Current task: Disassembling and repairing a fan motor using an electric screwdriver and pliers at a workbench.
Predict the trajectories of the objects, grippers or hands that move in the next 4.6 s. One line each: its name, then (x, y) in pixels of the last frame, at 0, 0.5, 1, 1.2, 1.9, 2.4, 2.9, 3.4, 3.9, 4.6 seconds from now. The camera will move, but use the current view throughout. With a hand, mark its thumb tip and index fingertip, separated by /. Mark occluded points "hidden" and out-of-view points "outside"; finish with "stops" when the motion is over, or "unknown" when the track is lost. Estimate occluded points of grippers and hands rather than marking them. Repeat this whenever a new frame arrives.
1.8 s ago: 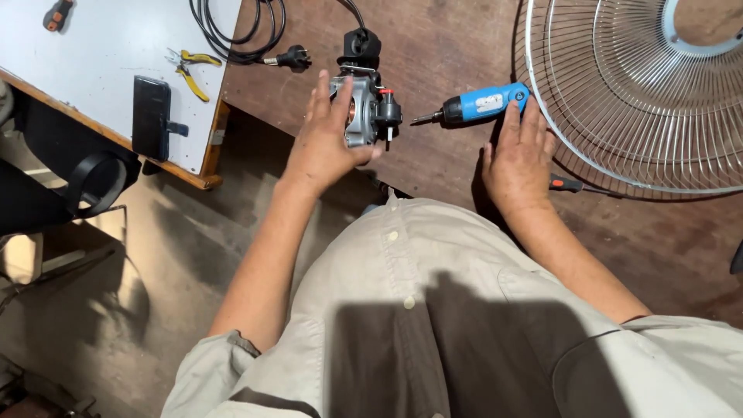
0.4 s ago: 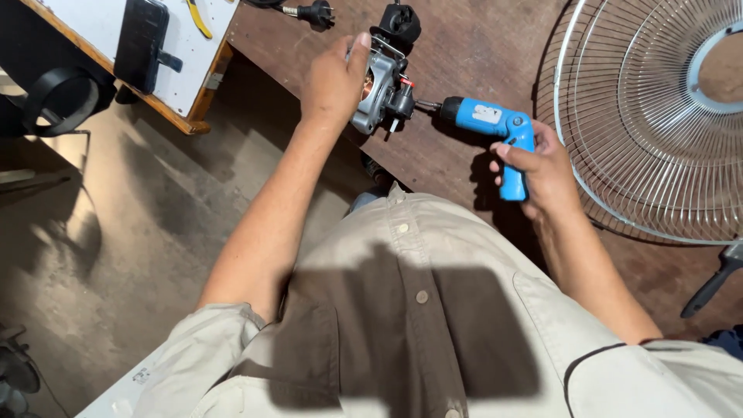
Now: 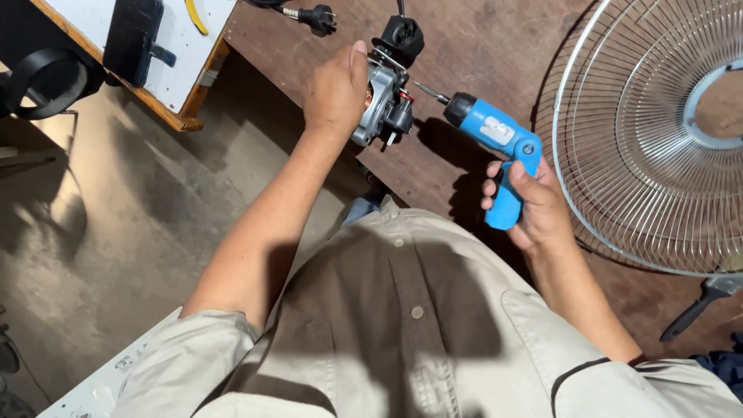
silver and black fan motor: (381, 102) (376, 95) (354, 92) (357, 87) (354, 82) (358, 80) (389, 85) (466, 38) stops
blue electric screwdriver: (502, 135) (507, 114) (518, 118) (510, 115) (505, 121) (504, 112) (493, 57) (498, 74) (482, 71) (482, 71)
left hand: (358, 45)/(368, 68) (356, 38)/(358, 49) (318, 37)/(340, 59) (325, 30)/(345, 55) (325, 23)/(345, 55) (324, 26)/(329, 63) (336, 42)/(367, 67) (421, 6)/(422, 27) outside outside
right hand: (512, 167)/(508, 148) (536, 138)/(516, 125) (550, 140)/(522, 134) (541, 135)/(516, 128) (538, 142)/(509, 134) (529, 131)/(505, 133) (515, 87)/(535, 70) (476, 103)/(523, 62) (420, 142)/(425, 122) (439, 121)/(444, 131)

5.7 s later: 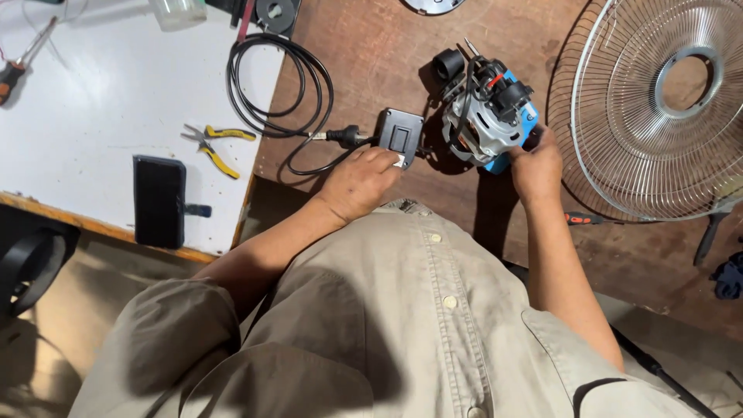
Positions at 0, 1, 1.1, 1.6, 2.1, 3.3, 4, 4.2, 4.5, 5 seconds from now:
blue electric screwdriver: (525, 122) (632, 256) (615, 255) (465, 222) (420, 200) (405, 175) (404, 176) (406, 177) (423, 179) (434, 182)
left hand: (396, 176)/(398, 173) (394, 182)/(385, 154) (396, 172)/(389, 128) (403, 179)/(397, 102) stops
right hand: (506, 139)/(529, 125) (609, 280)/(604, 243) (602, 270)/(597, 230) (467, 243)/(489, 207) (434, 229)/(472, 204) (436, 218)/(465, 168) (432, 217)/(466, 171) (433, 216)/(467, 172) (439, 199)/(478, 212) (441, 204)/(489, 218)

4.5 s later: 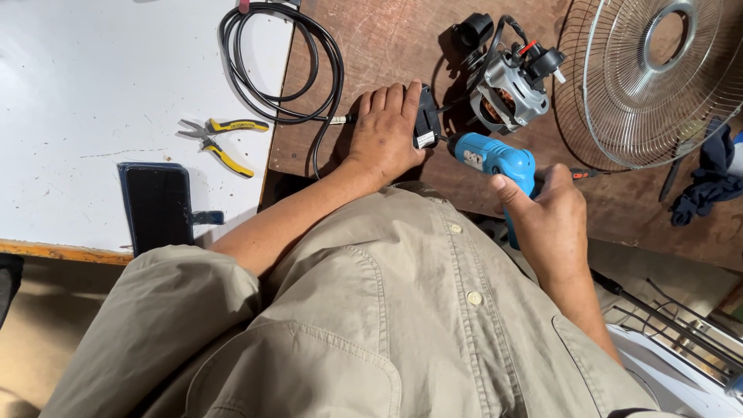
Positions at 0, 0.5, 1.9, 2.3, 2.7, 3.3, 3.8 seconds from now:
blue electric screwdriver: (497, 160) (499, 161) (539, 166) (605, 187) (588, 172) (569, 143) (571, 141)
black and blue switch box with power cord: (424, 117) (423, 116) (414, 115) (414, 116) (362, 16) (343, 18) (343, 18)
left hand: (427, 155)/(415, 81) (426, 154)/(415, 80) (417, 148)/(408, 80) (433, 149)/(413, 73) (377, 56)/outside (473, 47)/(467, 47) (470, 44)/(470, 35)
right hand: (493, 176)/(524, 183) (488, 180)/(529, 188) (480, 175)/(529, 159) (559, 197)/(586, 193) (568, 172)/(555, 174) (538, 163)/(532, 163) (542, 163)/(533, 159)

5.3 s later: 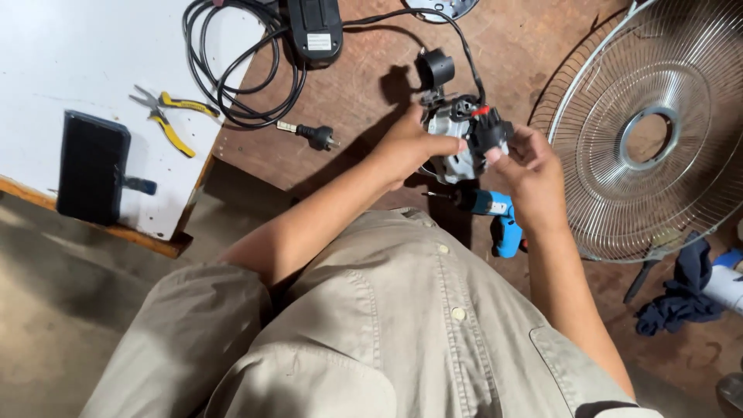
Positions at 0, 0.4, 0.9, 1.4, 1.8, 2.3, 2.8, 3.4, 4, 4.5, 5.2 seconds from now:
silver and black fan motor: (462, 137) (430, 120) (429, 142) (430, 137) (434, 133) (436, 132) (436, 132) (436, 129) (438, 130) (432, 135) (431, 133)
blue electric screwdriver: (492, 207) (492, 207) (504, 215) (550, 249) (535, 256) (518, 253) (500, 257) (493, 248) (506, 279) (521, 297) (482, 253)
left hand: (476, 146)/(434, 102) (421, 158)/(411, 83) (418, 181)/(423, 107) (427, 180)/(423, 99) (427, 162)/(424, 98) (435, 161)/(423, 96) (432, 157)/(422, 97) (430, 158)/(422, 93) (423, 161)/(427, 93) (401, 156)/(426, 92) (393, 154)/(421, 92)
right hand: (490, 149)/(506, 125) (454, 182)/(462, 146) (488, 227)/(512, 211) (536, 241)/(554, 234) (538, 231)/(579, 231) (535, 222)/(583, 223) (531, 212)/(569, 161) (544, 214)/(576, 175) (540, 244)/(546, 208) (533, 249)/(553, 172) (532, 217)/(557, 160)

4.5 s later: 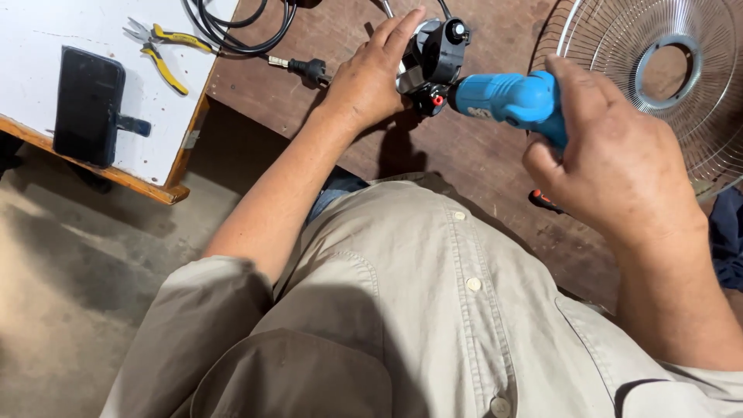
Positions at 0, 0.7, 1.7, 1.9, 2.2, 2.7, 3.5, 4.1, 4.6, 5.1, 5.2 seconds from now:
silver and black fan motor: (430, 62) (430, 61) (446, 59) (448, 57) (449, 55) (424, 52) (412, 53) (412, 60) (417, 64) stops
blue electric screwdriver: (511, 99) (502, 85) (497, 93) (497, 93) (489, 94) (499, 92) (517, 154) (494, 153) (503, 151) (523, 152) (534, 165)
left hand: (399, 92)/(420, 10) (390, 93)/(415, 9) (396, 87)/(424, 8) (402, 87)/(427, 6) (424, 101)/(428, 3) (411, 101)/(435, 88) (421, 82)/(423, 79) (433, 125)/(425, 118) (412, 115)/(413, 100) (412, 114)/(416, 103) (416, 124)/(421, 112)
right hand: (538, 149)/(557, 56) (537, 119)/(560, 40) (505, 130)/(532, 49) (504, 131)/(533, 51) (495, 131)/(521, 51) (507, 133)/(539, 46) (525, 170)/(530, 141) (500, 167)/(508, 143) (513, 163)/(513, 149) (533, 177)/(545, 163) (551, 194)/(549, 172)

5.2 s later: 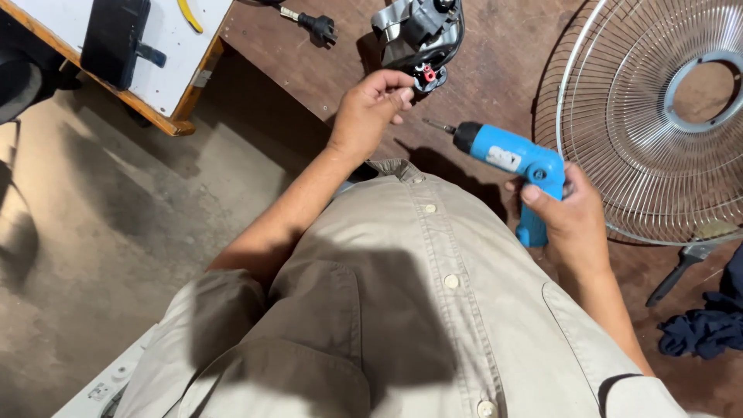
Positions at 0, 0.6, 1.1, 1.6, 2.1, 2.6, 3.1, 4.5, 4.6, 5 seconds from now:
blue electric screwdriver: (517, 157) (538, 171) (536, 170) (528, 161) (515, 148) (504, 168) (507, 165) (522, 149) (525, 147) (525, 136)
small metal screw: (411, 89) (420, 119) (426, 125) (424, 114) (430, 93) (430, 96) (434, 96) (432, 83) (432, 82) hidden
left hand: (408, 94)/(415, 84) (419, 122)/(428, 113) (426, 125)/(436, 123) (423, 112)/(436, 113) (427, 87)/(441, 94) (429, 103)/(445, 86) (432, 97)/(447, 92) (438, 86)/(444, 107) (437, 84)/(447, 106) (425, 98)/(426, 105)
right hand: (524, 189)/(534, 169) (568, 212)/(575, 202) (562, 208)/(574, 198) (551, 202)/(564, 192) (528, 185)/(549, 189) (535, 178)/(491, 189) (535, 178)/(495, 187) (513, 184)/(562, 193) (516, 186)/(574, 187) (520, 175)/(576, 179)

